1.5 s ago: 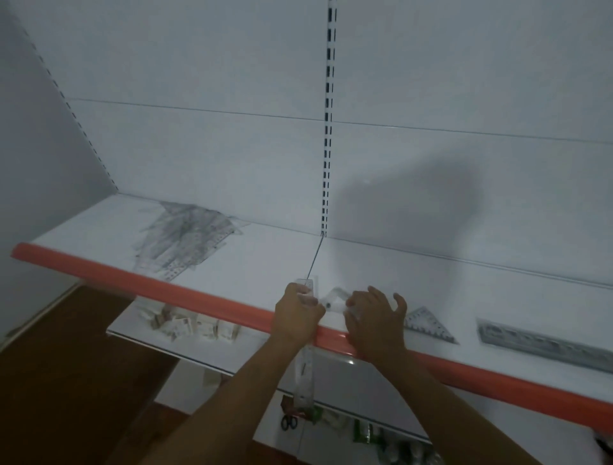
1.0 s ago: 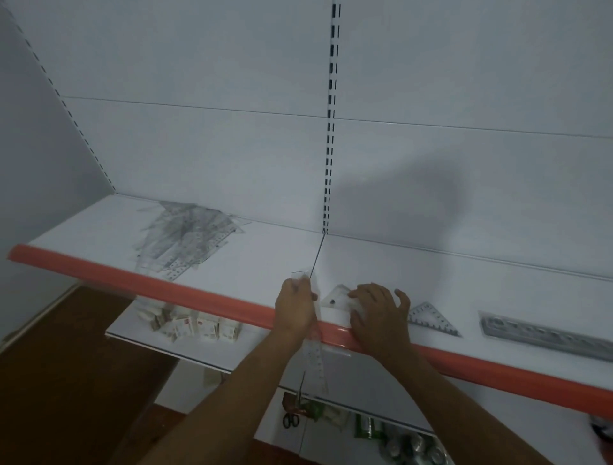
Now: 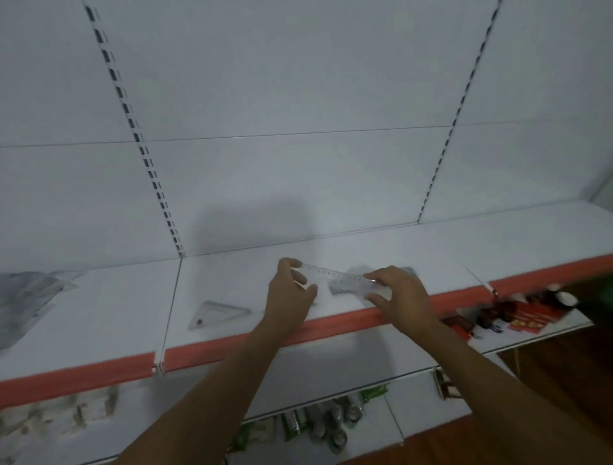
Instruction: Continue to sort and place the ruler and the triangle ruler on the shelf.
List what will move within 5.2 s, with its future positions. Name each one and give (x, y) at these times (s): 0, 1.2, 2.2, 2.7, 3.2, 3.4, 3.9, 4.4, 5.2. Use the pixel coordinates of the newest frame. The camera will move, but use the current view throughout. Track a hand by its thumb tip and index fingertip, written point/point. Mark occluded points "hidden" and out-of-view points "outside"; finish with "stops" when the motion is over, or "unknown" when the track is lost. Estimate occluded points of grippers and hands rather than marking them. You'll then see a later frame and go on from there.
clear straight ruler: (337, 276) (533, 319) (375, 278) (370, 279) (371, 279) (371, 279) (369, 279) hidden hidden
left hand: (314, 285)/(302, 266) (508, 313)/(501, 291) (347, 281)/(342, 268) (346, 283)/(342, 269) (349, 289)/(343, 271) (344, 288)/(340, 275) (339, 292)/(335, 281) (273, 301)/(245, 282) outside
right hand: (366, 297)/(366, 279) (577, 339)/(581, 316) (403, 279)/(400, 265) (399, 280)/(391, 267) (399, 283)/(389, 260) (404, 284)/(390, 262) (402, 284)/(387, 266) (286, 266)/(276, 254) outside

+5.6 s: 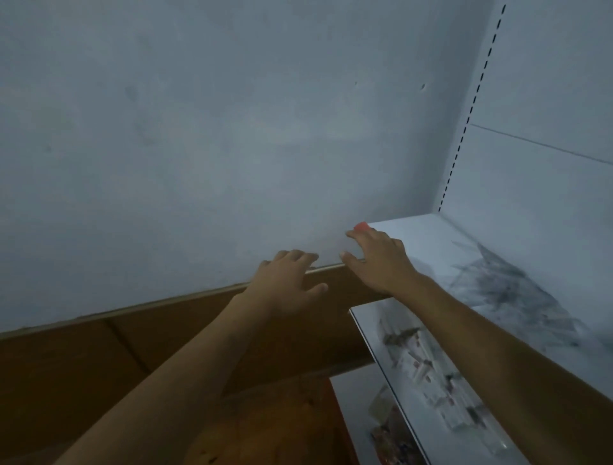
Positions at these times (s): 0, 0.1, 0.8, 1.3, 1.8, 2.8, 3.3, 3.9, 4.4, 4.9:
clear stencil ruler: hidden hidden hidden hidden hidden (540, 287) (604, 330) hidden hidden hidden
clear triangle ruler: hidden hidden hidden hidden hidden (485, 250) (533, 283) outside hidden hidden
left hand: (329, 280)/(318, 249) (331, 267)/(321, 238) (390, 234)/(396, 219) (453, 281)/(467, 269) (476, 283)/(478, 276) (469, 260)/(476, 260) (521, 292)/(522, 281) unknown
right hand: (341, 250)/(346, 231) (341, 239)/(347, 221) (409, 235)/(425, 228) (489, 307)/(520, 307) (504, 317)/(523, 322) (518, 311)/(543, 317) (578, 367)/outside unknown

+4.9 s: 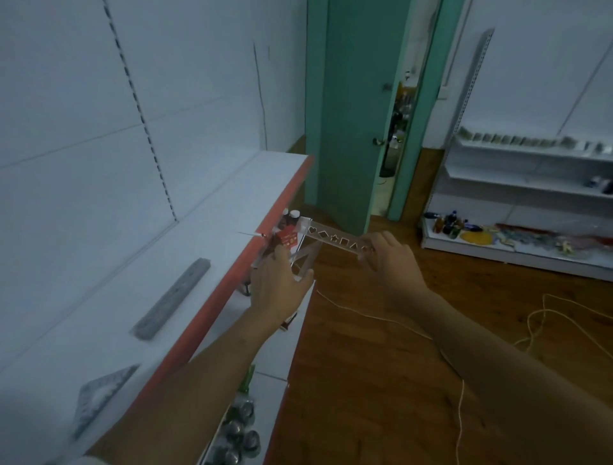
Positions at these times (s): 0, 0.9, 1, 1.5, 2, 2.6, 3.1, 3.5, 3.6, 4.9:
clear stencil ruler: (337, 239) (293, 194) (269, 202) (174, 230) (151, 235) (158, 274) (169, 290) (172, 292) stops
clear triangle ruler: (304, 259) (263, 221) (237, 230) (126, 278) (106, 282) (97, 318) (103, 315) (108, 309) (107, 307) outside
left hand: (315, 267)/(292, 253) (277, 221)/(256, 222) (251, 229)/(230, 229) (138, 273)/(108, 280) (119, 269)/(86, 280) (114, 307)/(79, 329) (116, 308)/(83, 326) (123, 302)/(87, 315) (119, 299)/(89, 312) outside
right hand: (360, 251)/(360, 236) (310, 200)/(305, 193) (287, 207)/(282, 200) (196, 235)/(187, 228) (178, 233)/(166, 228) (183, 269)/(168, 264) (191, 277)/(180, 279) (191, 280)/(174, 280) (182, 274)/(161, 270) outside

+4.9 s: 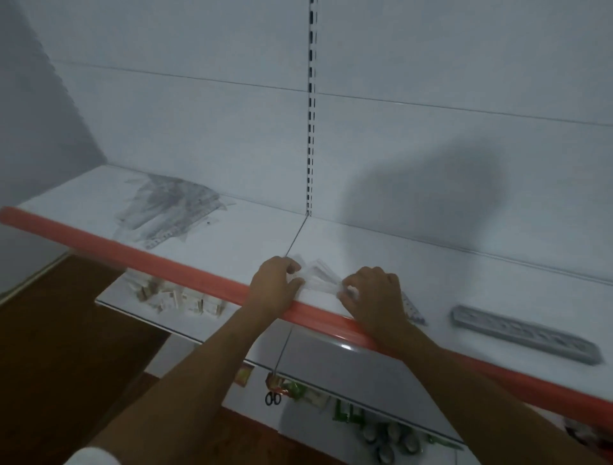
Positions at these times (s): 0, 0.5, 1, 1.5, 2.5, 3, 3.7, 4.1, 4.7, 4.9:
left hand: (300, 277)/(297, 268) (299, 283)/(291, 275) (297, 283)/(291, 277) (188, 274)/(186, 260) outside (110, 199)/(114, 187) (122, 214)/(126, 200) (123, 211)/(129, 197) (131, 210)/(131, 202) (130, 211)/(130, 204)
right hand: (340, 292)/(345, 287) (341, 293)/(347, 295) (341, 299)/(346, 291) (217, 249)/(225, 234) outside/(1, 181) (123, 183)/(143, 174) (156, 228)/(177, 221) (154, 221)/(171, 220) (144, 213)/(143, 218) (151, 216)/(160, 214)

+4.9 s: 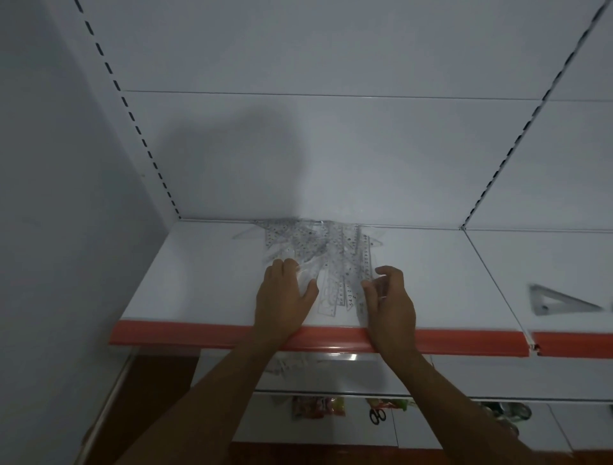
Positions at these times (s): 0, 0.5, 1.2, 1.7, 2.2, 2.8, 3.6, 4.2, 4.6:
small clear triangle ruler: (365, 290) (379, 288) (522, 336) outside outside outside outside outside outside
clear triangle ruler: (306, 271) (308, 274) (481, 320) outside outside outside outside outside outside
left hand: (312, 278)/(297, 267) (314, 280)/(298, 272) (488, 328)/(485, 320) outside outside outside outside outside outside
right hand: (367, 280)/(373, 274) (368, 282)/(377, 284) (531, 337)/(515, 326) outside outside outside outside outside outside

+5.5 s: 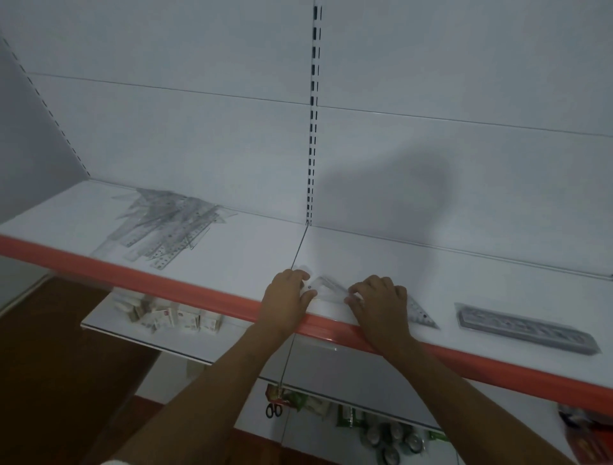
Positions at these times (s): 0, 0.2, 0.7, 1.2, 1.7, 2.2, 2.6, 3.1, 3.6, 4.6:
left hand: (314, 286)/(307, 273) (314, 289)/(307, 277) (303, 291)/(308, 290) (287, 291)/(283, 279) (33, 323)/(25, 310) outside outside (38, 221)/(47, 215) (105, 236)/(108, 221) (113, 227)/(115, 211)
right hand: (349, 297)/(353, 300) (352, 297)/(355, 302) (353, 301)/(353, 299) (354, 303)/(358, 286) (69, 279)/(77, 264) outside outside (58, 211)/(77, 202) (141, 235)/(171, 232) (171, 236)/(165, 239)

